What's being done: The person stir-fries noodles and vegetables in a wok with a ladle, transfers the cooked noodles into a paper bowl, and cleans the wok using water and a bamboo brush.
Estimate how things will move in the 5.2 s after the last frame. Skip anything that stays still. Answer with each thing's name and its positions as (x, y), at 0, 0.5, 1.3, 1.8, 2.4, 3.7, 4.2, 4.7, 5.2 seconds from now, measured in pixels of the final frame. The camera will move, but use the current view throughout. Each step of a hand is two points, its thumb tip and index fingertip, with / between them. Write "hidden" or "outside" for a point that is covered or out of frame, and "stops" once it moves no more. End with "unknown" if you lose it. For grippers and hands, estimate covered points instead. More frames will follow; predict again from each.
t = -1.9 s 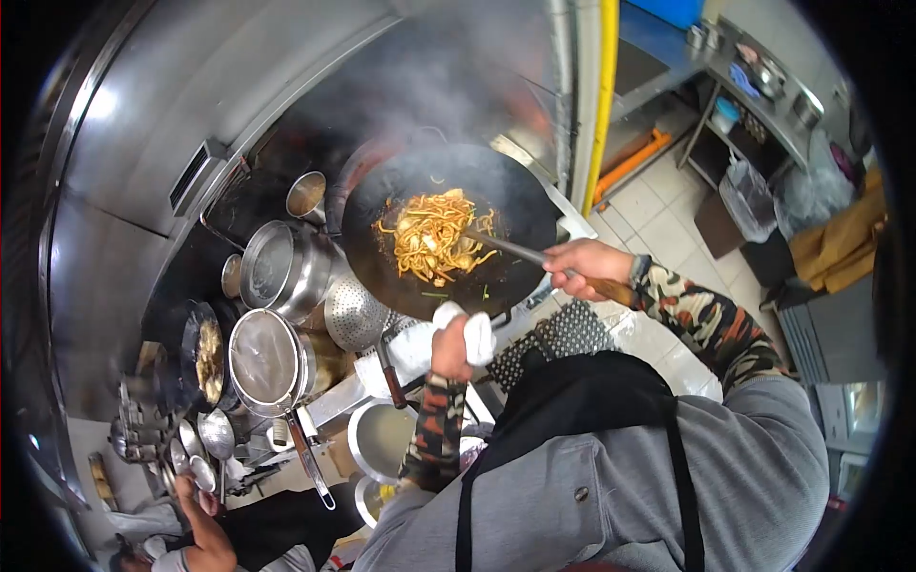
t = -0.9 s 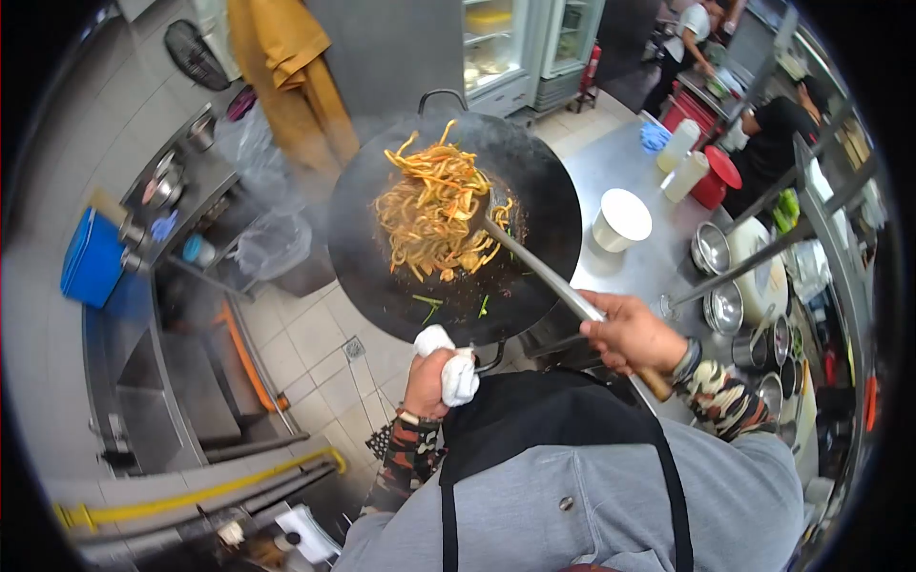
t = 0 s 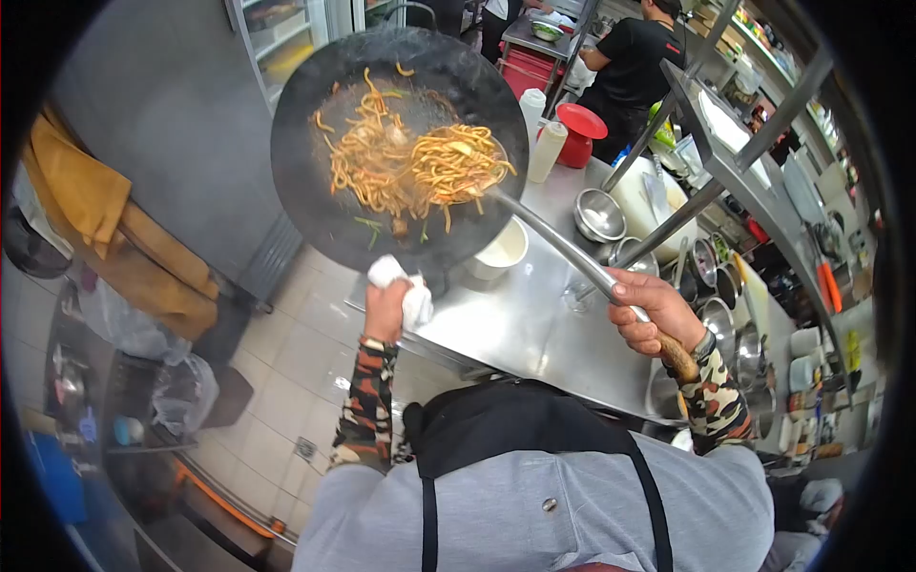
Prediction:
black wok: (399, 150) (392, 138) (408, 146) (411, 132) (425, 131) (436, 134) stops
long steel ladle with wooden grip: (555, 240) (563, 261) (558, 260) (537, 232) (518, 212) (580, 269) (548, 220) (588, 271) (581, 262)
white towel: (408, 292) (421, 248) (431, 242) (428, 251) (433, 253) (451, 248) (453, 253) (453, 243) (446, 243)
left hand: (403, 284)/(408, 281) (420, 241)/(414, 245) (428, 237)/(424, 239) (428, 245)/(425, 244) (434, 247)/(428, 248) (450, 241)/(446, 241) (452, 246)/(447, 246) (451, 236)/(448, 235) (444, 237)/(439, 236)
right hand: (616, 290)/(597, 278) (616, 323)/(604, 294) (612, 345)/(609, 303) (597, 313)/(592, 271) (571, 268)/(558, 228) (636, 352)/(631, 303) (595, 286)/(588, 244) (650, 356)/(642, 305) (655, 337)/(640, 295)

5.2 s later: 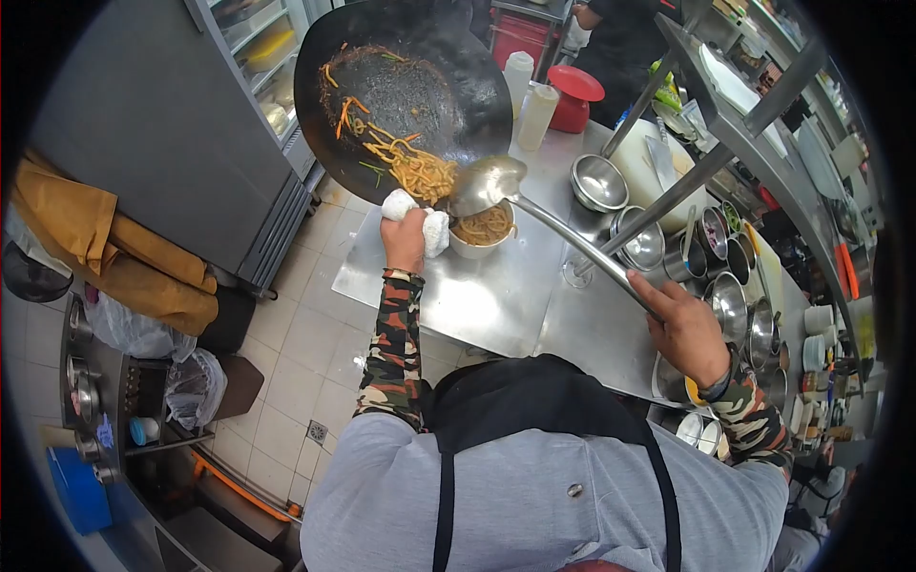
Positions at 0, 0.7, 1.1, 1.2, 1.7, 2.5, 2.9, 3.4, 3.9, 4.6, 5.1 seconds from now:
black wok: (402, 106) (406, 100) (403, 114) (408, 112) (412, 103) (407, 114) (394, 113) (402, 119) (389, 121) (388, 118) (362, 135)
long steel ladle with wooden grip: (570, 236) (448, 145) (542, 193) (550, 206) (588, 253) (583, 226) (592, 255) (491, 168) (586, 256) (601, 235) (548, 234)
white towel: (424, 220) (423, 229) (423, 234) (427, 234) (425, 221) (422, 230) (422, 227) (423, 234) (420, 226) (410, 225) (383, 247)
left hand: (421, 214)/(415, 213) (421, 219)/(417, 218) (421, 225)/(418, 224) (423, 224)/(420, 224) (422, 214)/(417, 213) (416, 219)/(415, 219) (416, 218)/(412, 220) (419, 222)/(415, 223) (414, 216)/(413, 217) (404, 216)/(401, 217) (375, 236)/(381, 234)
right hand: (658, 324)/(639, 276) (537, 235)/(521, 190) (619, 274)/(602, 227) (627, 286)/(611, 237) (662, 346)/(651, 291) (665, 304)/(646, 261) (669, 342)/(653, 292) (565, 241)/(544, 198) (659, 340)/(644, 290) (679, 314)/(659, 274) (625, 347)/(620, 296)

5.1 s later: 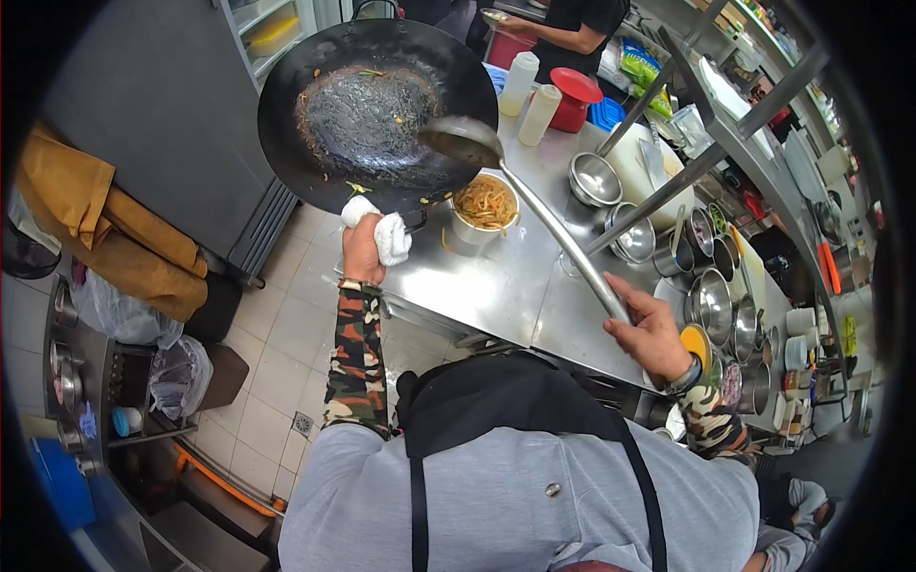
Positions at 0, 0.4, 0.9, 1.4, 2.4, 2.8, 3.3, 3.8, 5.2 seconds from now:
black wok: (376, 117) (311, 162) (285, 206) (291, 448) outside outside outside outside outside
long steel ladle with wooden grip: (547, 222) (589, 303) (579, 276) (402, 353) outside outside outside outside outside
white towel: (384, 230) (322, 278) (301, 319) (393, 542) outside outside outside outside outside
left hand: (376, 219)/(383, 218) (317, 263)/(324, 263) (290, 308)/(302, 307) (380, 539)/(386, 534) outside outside outside outside outside
right hand: (618, 330)/(613, 282) (600, 376)/(604, 344) (610, 376)/(605, 339) (524, 374)/(484, 351) outside outside outside outside outside

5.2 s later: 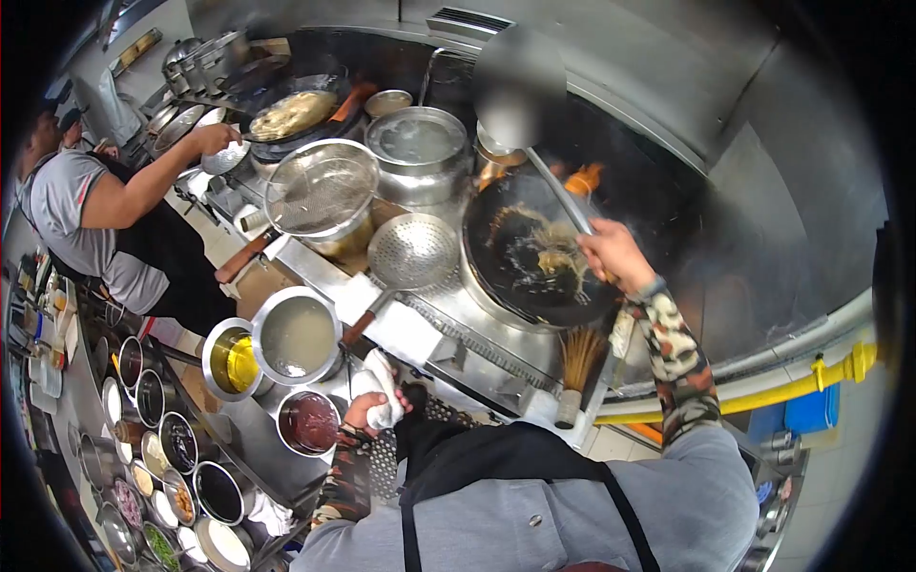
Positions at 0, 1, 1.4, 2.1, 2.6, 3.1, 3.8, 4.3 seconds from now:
long steel ladle with wooden grip: (558, 190) (562, 226) (583, 296) (566, 281) stops
white towel: (379, 392) (512, 309) (517, 330) (551, 322) (564, 334) (571, 296) (590, 304) (555, 344)
left hand: (383, 401)/(400, 392) (513, 296)/(524, 308) (531, 310)/(533, 326) (537, 296)/(559, 305) (554, 312)/(565, 309) (482, 286)/(504, 284) (503, 304)/(541, 306) (556, 325)/(572, 321)
right hand: (579, 244)/(574, 240) (603, 265)/(584, 261) (599, 339)/(594, 337) (574, 337)/(595, 308) (582, 329)/(586, 323) (665, 265)/(657, 271) (679, 243)/(671, 255) (589, 323)/(597, 312)

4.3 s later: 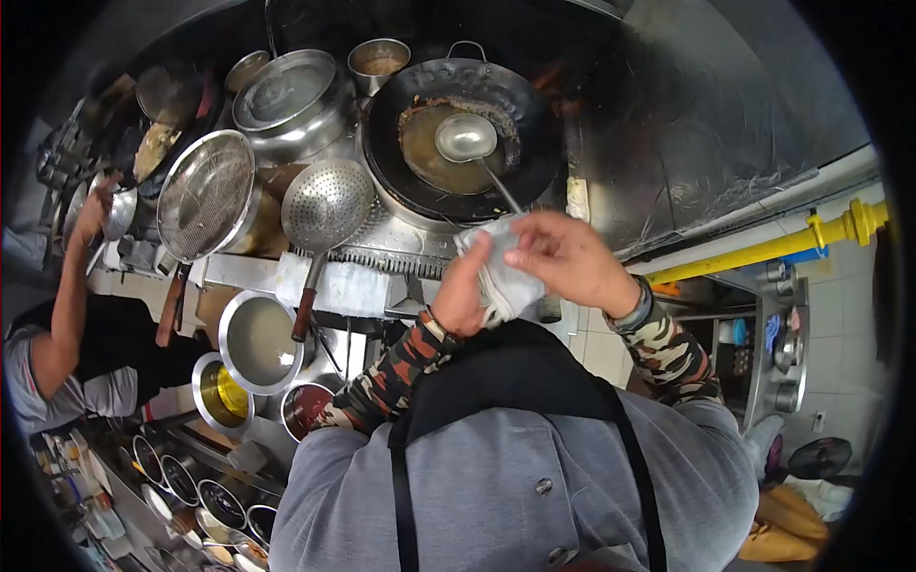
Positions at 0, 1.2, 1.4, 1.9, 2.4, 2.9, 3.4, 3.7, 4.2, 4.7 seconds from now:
long steel ladle with wooden grip: (501, 189) (466, 171) (445, 195) (447, 195) (402, 189) (363, 220) (329, 228) stops
white towel: (502, 269) (451, 219) (417, 252) (406, 235) (391, 255) (361, 324) (355, 298) (350, 305) (437, 258) (469, 237)
bamboo wok brush: (550, 303) (549, 256) (605, 213) (463, 151) (528, 115) (479, 192) (477, 165) (426, 142) (412, 144) (508, 167)
left hand: (496, 247)/(514, 233) (436, 198)/(471, 202) (409, 228)/(443, 228) (404, 210)/(432, 215) (405, 265)/(383, 253) (373, 325)/(362, 312) (362, 298)/(348, 294) (357, 303)/(342, 296) (427, 239)/(445, 244) (468, 218)/(480, 224)
right hand: (533, 235)/(540, 215) (548, 292)/(555, 285) (588, 277)/(590, 244) (520, 148)/(515, 143) (544, 143)/(549, 132) (522, 182)/(508, 164) (507, 169)/(493, 148) (467, 168)/(462, 143) (445, 173)/(447, 153) (558, 174)/(548, 155)

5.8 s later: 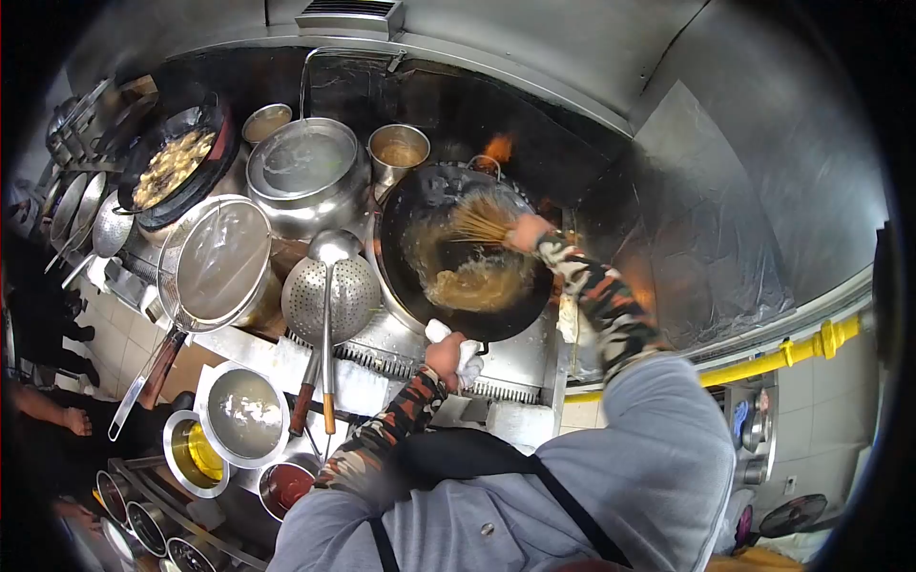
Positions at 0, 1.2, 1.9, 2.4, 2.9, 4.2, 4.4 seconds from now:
bamboo wok brush: (487, 226) (433, 276) (474, 224) (445, 242) (451, 233) (510, 219) (452, 243)
right hand: (506, 251)/(509, 241) (456, 279)/(459, 276) (505, 257)/(501, 239) (476, 274)/(470, 254) (464, 267)/(465, 256) (514, 251)/(516, 249) (480, 269)/(475, 256)

